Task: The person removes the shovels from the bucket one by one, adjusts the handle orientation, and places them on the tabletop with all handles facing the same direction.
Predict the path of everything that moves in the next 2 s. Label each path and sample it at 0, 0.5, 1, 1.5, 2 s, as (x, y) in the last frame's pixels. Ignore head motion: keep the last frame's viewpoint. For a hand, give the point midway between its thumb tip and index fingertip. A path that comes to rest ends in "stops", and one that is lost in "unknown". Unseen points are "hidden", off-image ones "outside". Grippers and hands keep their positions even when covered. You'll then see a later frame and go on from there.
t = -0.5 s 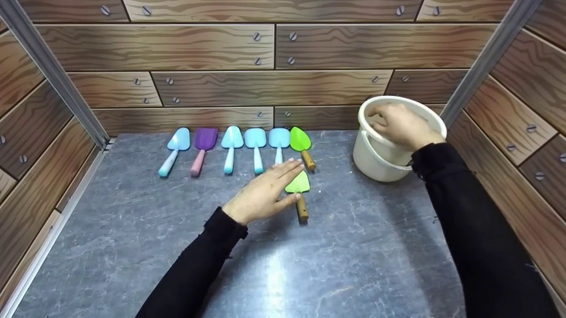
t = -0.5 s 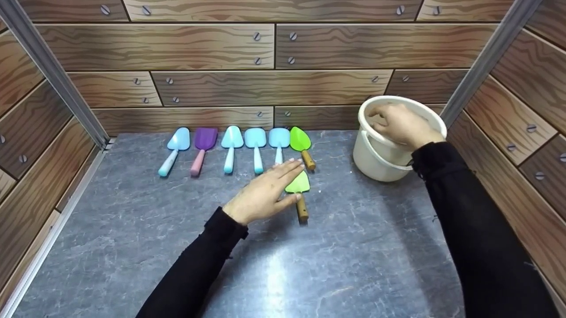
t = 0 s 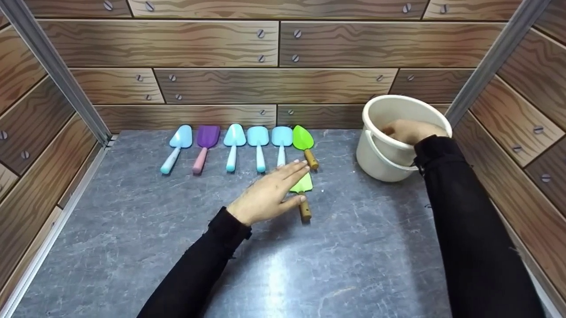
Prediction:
purple toy shovel: hidden hidden (394, 136) (395, 107) (356, 120)
right hand: (384, 146) (403, 155) (401, 139) (406, 118) (371, 143)

